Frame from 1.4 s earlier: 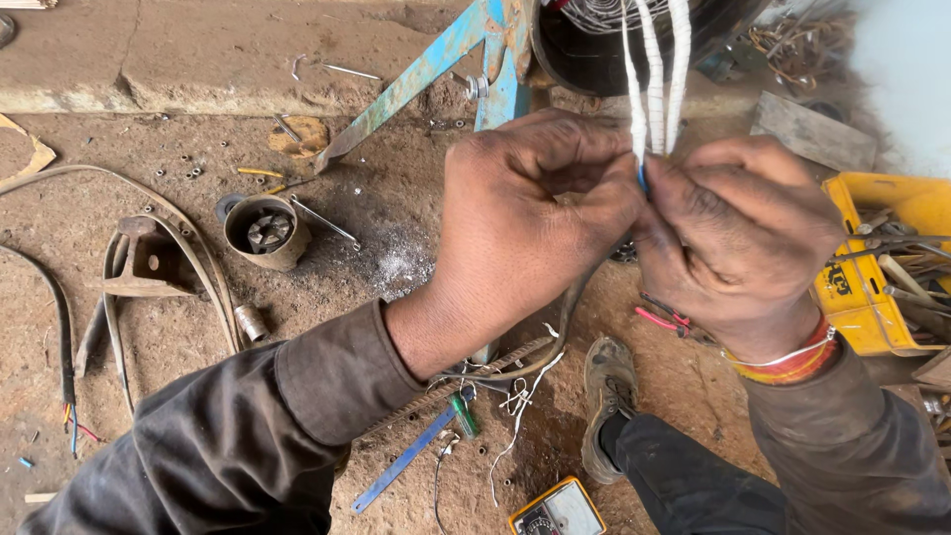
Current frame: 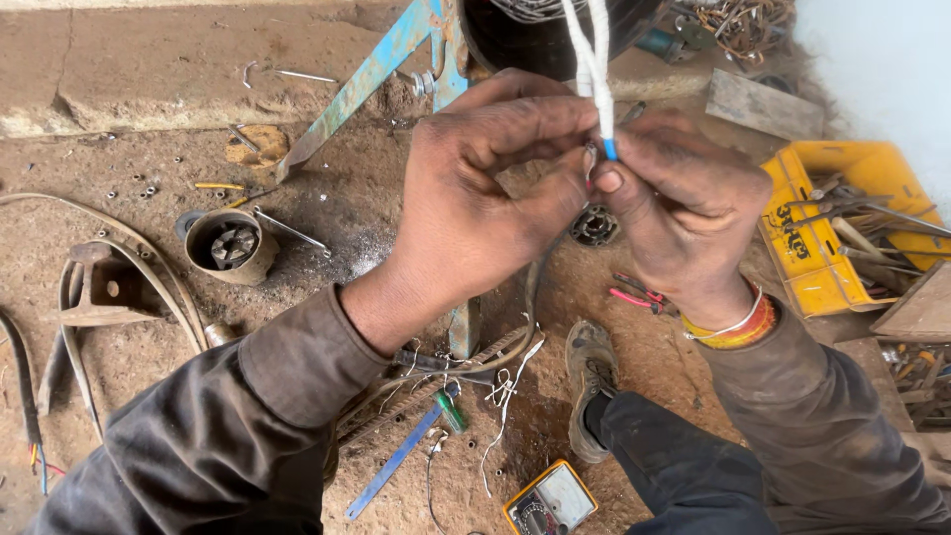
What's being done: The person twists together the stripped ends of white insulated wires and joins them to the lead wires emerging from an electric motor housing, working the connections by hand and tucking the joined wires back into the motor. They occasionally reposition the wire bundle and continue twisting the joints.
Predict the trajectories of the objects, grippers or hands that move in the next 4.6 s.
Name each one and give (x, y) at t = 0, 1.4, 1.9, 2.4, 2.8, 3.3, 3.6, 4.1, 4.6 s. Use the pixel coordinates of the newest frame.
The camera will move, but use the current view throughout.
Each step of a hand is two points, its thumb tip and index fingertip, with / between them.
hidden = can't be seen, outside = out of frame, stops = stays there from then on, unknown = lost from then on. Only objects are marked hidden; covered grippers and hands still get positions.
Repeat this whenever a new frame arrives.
white-taped lead wires with blue end: (600, 101) (577, 85) (585, 89) (591, 94) (591, 89) (586, 99) (581, 91) (580, 99) (569, 99)
left hand: (581, 158)/(597, 114) (571, 130)/(566, 136) (578, 136)/(584, 113) (584, 134)/(582, 132) (583, 116)/(582, 125) (577, 134)/(574, 132) (582, 131)/(555, 143) (564, 133)/(569, 111) (566, 138)/(551, 138)
right hand: (603, 171)/(610, 130) (583, 156)/(590, 126) (599, 161)/(600, 119) (599, 160)/(607, 122) (600, 155)/(602, 116) (591, 165)/(600, 132) (580, 165)/(592, 133) (596, 166)/(598, 125) (582, 169)/(583, 133)

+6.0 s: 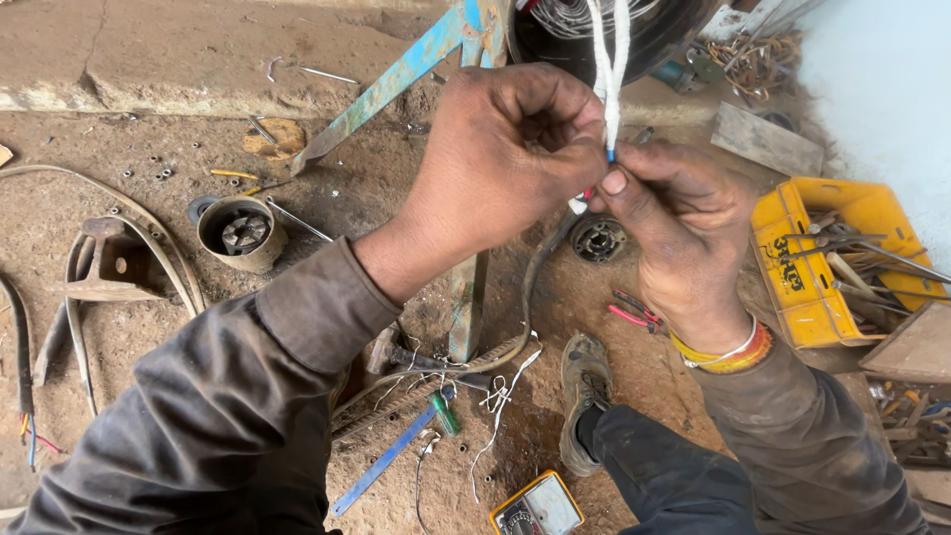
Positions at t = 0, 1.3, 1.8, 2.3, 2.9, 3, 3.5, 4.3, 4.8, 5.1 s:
white-taped lead wires with blue end: (611, 116) (618, 109) (626, 105) (615, 110) (625, 107) (621, 108) (611, 116) (597, 111) (590, 131) (589, 134)
left hand: (599, 146)/(596, 136) (613, 131)/(608, 127) (612, 137)/(614, 133) (612, 137)/(609, 141) (607, 136)/(613, 127) (604, 137)/(610, 129) (610, 125)/(600, 136) (592, 134)/(612, 137) (604, 131)/(622, 128) (542, 106)/(555, 55)
right hand: (615, 182)/(615, 163) (625, 176)/(631, 149) (630, 173)/(636, 154) (634, 182)/(628, 153) (648, 173)/(640, 151) (646, 172)/(638, 150) (631, 174)/(618, 154) (624, 175)/(603, 160) (599, 183)/(585, 168) (589, 180)/(587, 163)

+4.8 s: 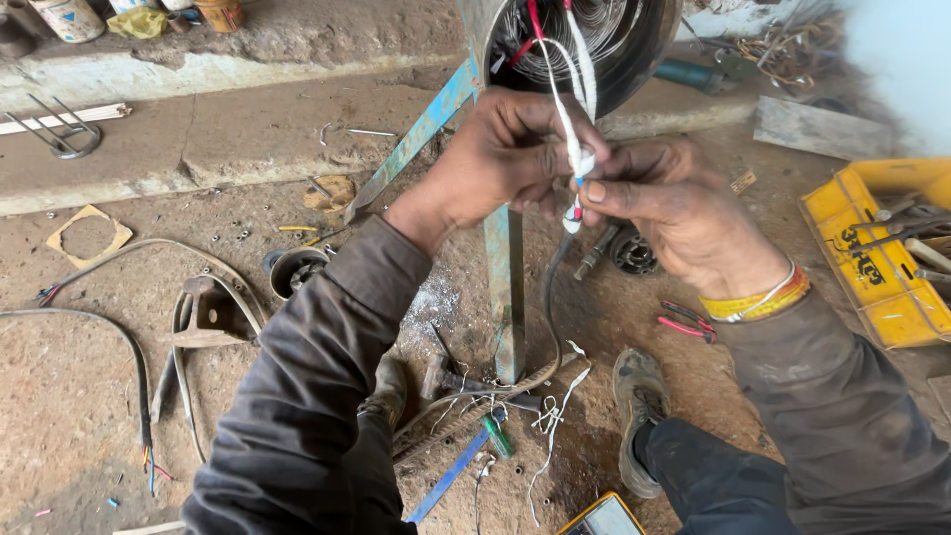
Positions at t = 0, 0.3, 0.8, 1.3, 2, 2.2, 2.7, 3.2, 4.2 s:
white-taped lead wires with blue end: (578, 153) (579, 156) (602, 145) (621, 133) (611, 141) (618, 133) (631, 129) (635, 118) (636, 111)
left hand: (589, 151)/(605, 146) (527, 140)/(533, 96) (589, 166)/(596, 145) (590, 178)/(610, 151) (571, 163)/(549, 120) (630, 86)/(576, 98) (637, 124)/(622, 94) (687, 65)/(634, 70) (637, 81)/(591, 84)
right hand: (594, 197)/(580, 186) (585, 196)/(581, 181) (604, 178)/(604, 157) (644, 131)/(628, 146) (627, 166)/(634, 149) (604, 163)/(647, 145) (622, 125)/(659, 149) (628, 133)/(656, 138) (636, 121)/(663, 138)

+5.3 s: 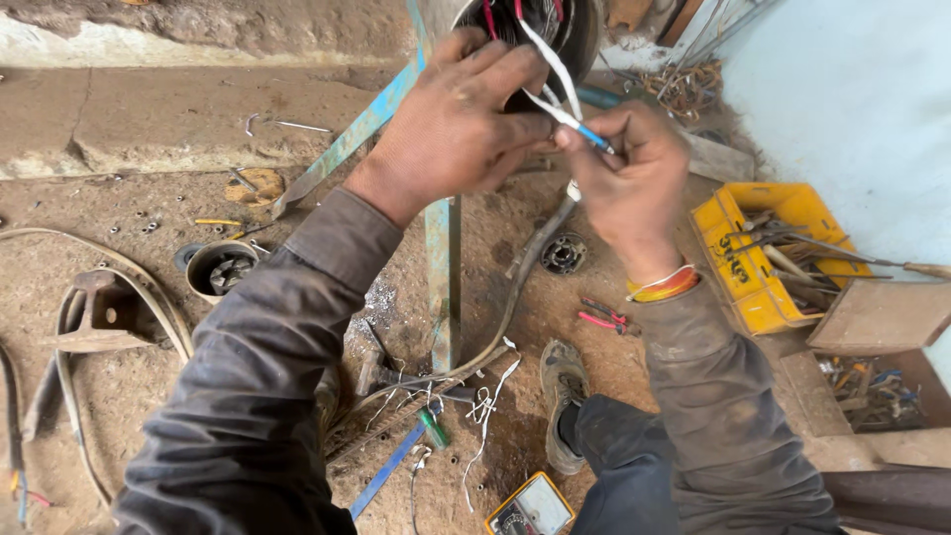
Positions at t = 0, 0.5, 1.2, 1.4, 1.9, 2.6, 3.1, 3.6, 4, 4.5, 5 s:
white-taped lead wires with blue end: (571, 119) (566, 111) (563, 119) (559, 116) (572, 103) (562, 85) (546, 103) (553, 86) (548, 92) stops
left hand: (542, 159)/(545, 132) (512, 173)/(510, 151) (581, 88)/(546, 94) (589, 57)/(558, 64) (543, 135)/(548, 120) (507, 154)/(511, 120) (511, 90)/(532, 81) (502, 98)/(519, 71) (503, 91)/(512, 52) (501, 68)/(526, 19) (550, 25)/(534, 33)
right hand: (570, 128)/(583, 137) (562, 120)/(587, 134) (558, 125)/(585, 138) (550, 130)/(562, 129) (601, 106)/(588, 121) (564, 96)/(590, 109) (539, 101)/(578, 129) (568, 109)/(570, 112) (573, 114)/(556, 112) (585, 101)/(553, 79) (567, 105)/(553, 116)

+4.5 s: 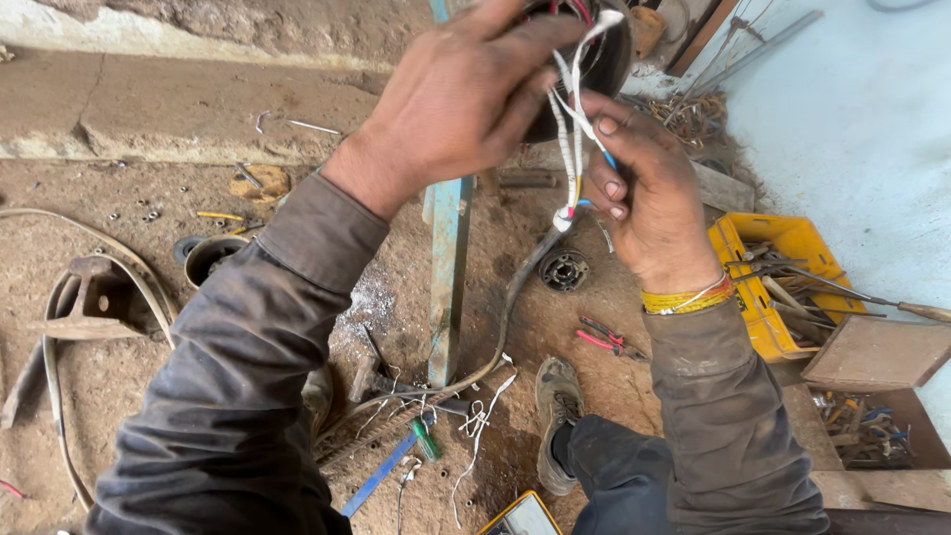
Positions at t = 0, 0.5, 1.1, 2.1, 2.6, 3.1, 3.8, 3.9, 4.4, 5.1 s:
white-taped lead wires with blue end: (580, 119) (575, 115) (574, 119) (575, 122) (565, 123) (565, 126) (548, 140) (543, 142) (552, 125) (559, 140)
left hand: (534, 88)/(565, 42) (587, 50)/(569, 56) (528, 129)/(571, 99) (526, 115)/(536, 101) (519, 171)/(537, 132) (572, 73)/(555, 80) (535, 163)/(535, 158) (540, 161)/(555, 153) (525, 124)/(524, 82) (588, 73)/(531, 82)
right hand: (612, 125)/(581, 101) (594, 128)/(578, 138) (605, 136)/(571, 131) (595, 143)/(574, 136) (587, 144)/(549, 117) (579, 145)/(568, 100) (560, 152)/(536, 145) (554, 148)/(531, 144) (571, 132)/(549, 94) (548, 137)/(571, 149)

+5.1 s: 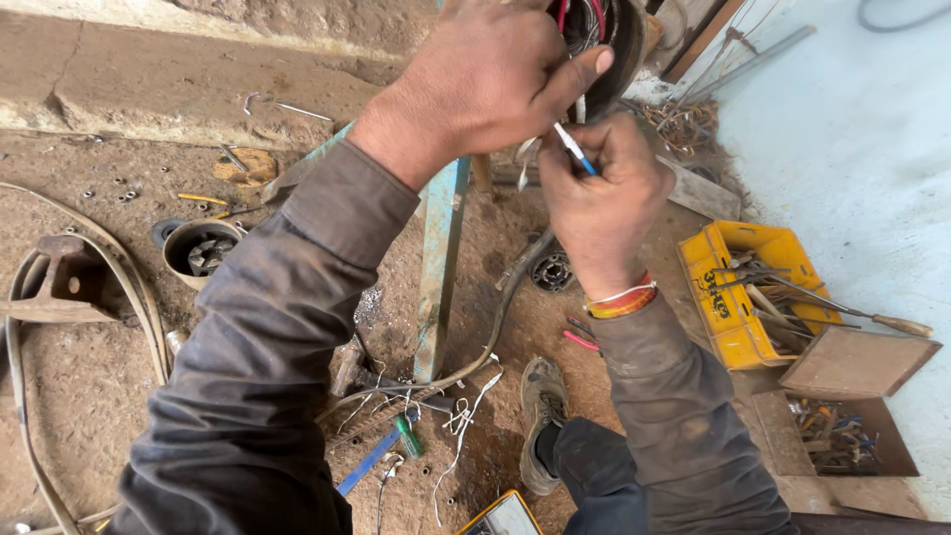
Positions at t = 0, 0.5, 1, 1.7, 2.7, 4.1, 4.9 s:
white-taped lead wires with blue end: (568, 138) (574, 122) (582, 112) (572, 118) (576, 121) (580, 111) (586, 133)
left hand: (603, 72)/(542, 77) (598, 75)/(578, 91) (518, 187)/(533, 160) (540, 121)/(566, 99) (591, 89)/(620, 55) (559, 136)/(578, 22) (607, 79)/(573, 93)
right hand: (555, 135)/(578, 149) (575, 132)/(582, 143) (603, 119)/(598, 116) (604, 128)/(598, 129) (594, 141)/(594, 132) (609, 133)/(571, 121) (600, 134)/(592, 129)

